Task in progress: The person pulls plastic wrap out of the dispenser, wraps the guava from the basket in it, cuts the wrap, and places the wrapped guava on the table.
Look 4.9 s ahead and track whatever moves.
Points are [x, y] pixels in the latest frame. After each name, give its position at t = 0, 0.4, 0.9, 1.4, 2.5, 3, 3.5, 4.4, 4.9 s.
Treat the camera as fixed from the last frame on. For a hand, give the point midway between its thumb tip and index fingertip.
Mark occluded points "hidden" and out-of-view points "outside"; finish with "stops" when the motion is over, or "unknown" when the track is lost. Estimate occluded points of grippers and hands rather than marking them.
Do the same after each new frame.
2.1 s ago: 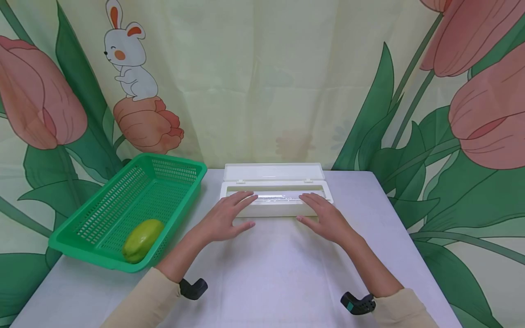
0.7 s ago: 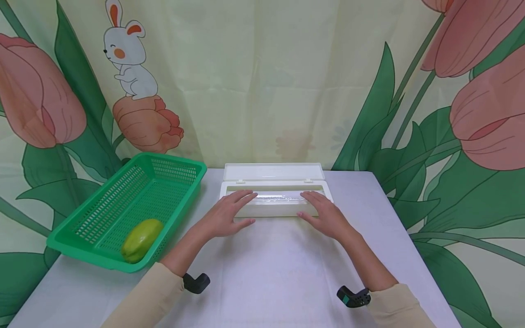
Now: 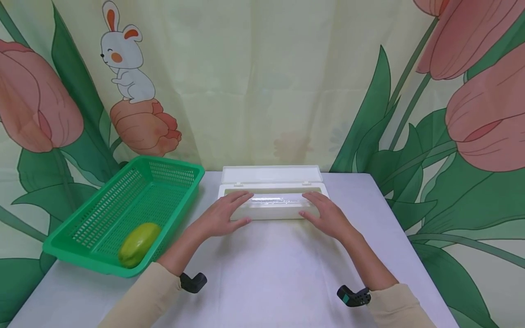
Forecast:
right hand: [305, 204] [305, 203] [303, 203] [304, 203] [303, 201] [303, 199] [307, 195] [311, 193] [312, 192]

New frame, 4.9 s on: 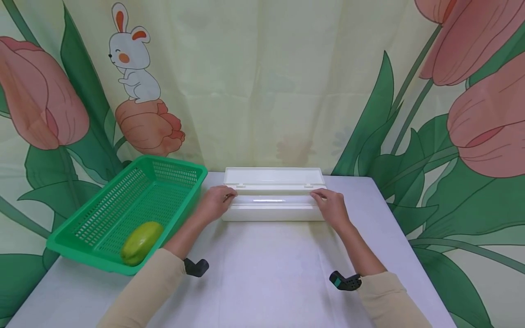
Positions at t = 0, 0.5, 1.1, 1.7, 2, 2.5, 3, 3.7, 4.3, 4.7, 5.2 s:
right hand: [314, 194] [315, 195] [318, 196] [322, 195] [324, 197] [325, 195] [327, 194] [330, 194] [332, 194] [333, 195] [336, 197]

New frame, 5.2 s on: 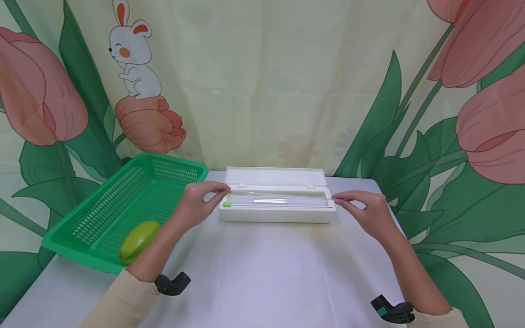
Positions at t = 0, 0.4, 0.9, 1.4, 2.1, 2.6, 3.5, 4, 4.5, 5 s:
left hand: [231, 193] [230, 193] [229, 194] [229, 197] [225, 200] [224, 201] [221, 202] [219, 203] [216, 204] [213, 207]
right hand: [340, 200] [342, 202] [345, 204] [348, 206] [351, 208] [351, 208] [359, 211] [363, 212] [367, 215] [372, 218]

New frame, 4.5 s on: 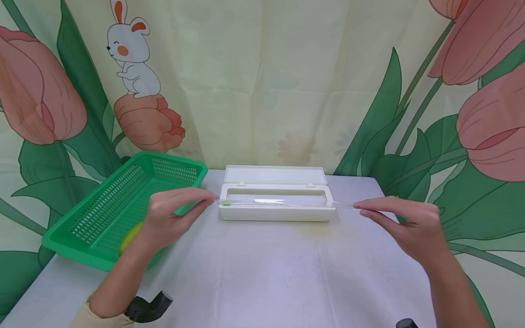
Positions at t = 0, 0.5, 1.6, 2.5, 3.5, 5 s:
clear plastic wrap: [282, 202] [282, 203] [283, 206] [284, 206] [284, 211] [281, 216]
left hand: [215, 203] [212, 205] [204, 207] [204, 207] [192, 209] [208, 212]
right hand: [366, 213] [371, 216] [381, 224] [386, 223] [400, 240] [370, 233]

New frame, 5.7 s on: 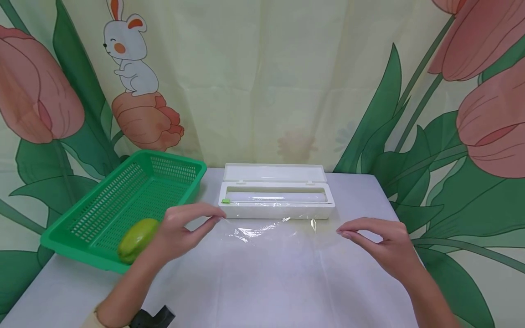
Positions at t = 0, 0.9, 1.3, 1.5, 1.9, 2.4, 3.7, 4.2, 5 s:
clear plastic wrap: [280, 224] [279, 228] [279, 233] [279, 233] [280, 237] [281, 257] stops
left hand: [224, 220] [224, 225] [224, 226] [222, 220] [227, 231] [229, 230] [247, 238] [239, 248] [239, 248]
right hand: [347, 235] [343, 235] [343, 239] [344, 240] [346, 253] [343, 266] [309, 243] [315, 244] [321, 241]

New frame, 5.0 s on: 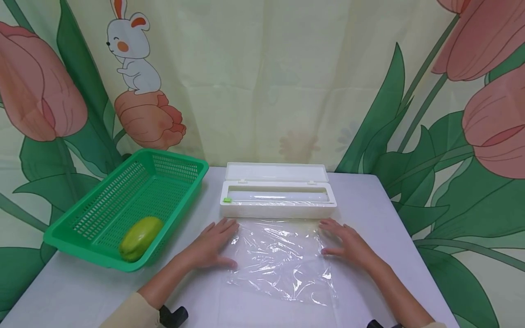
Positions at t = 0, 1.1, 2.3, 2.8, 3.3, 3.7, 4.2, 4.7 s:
left hand: [240, 247] [241, 256] [242, 230] [238, 226] [234, 222] [229, 218] [225, 214] [213, 210]
right hand: [323, 241] [321, 256] [315, 232] [317, 228] [329, 223] [339, 212] [337, 206] [335, 202]

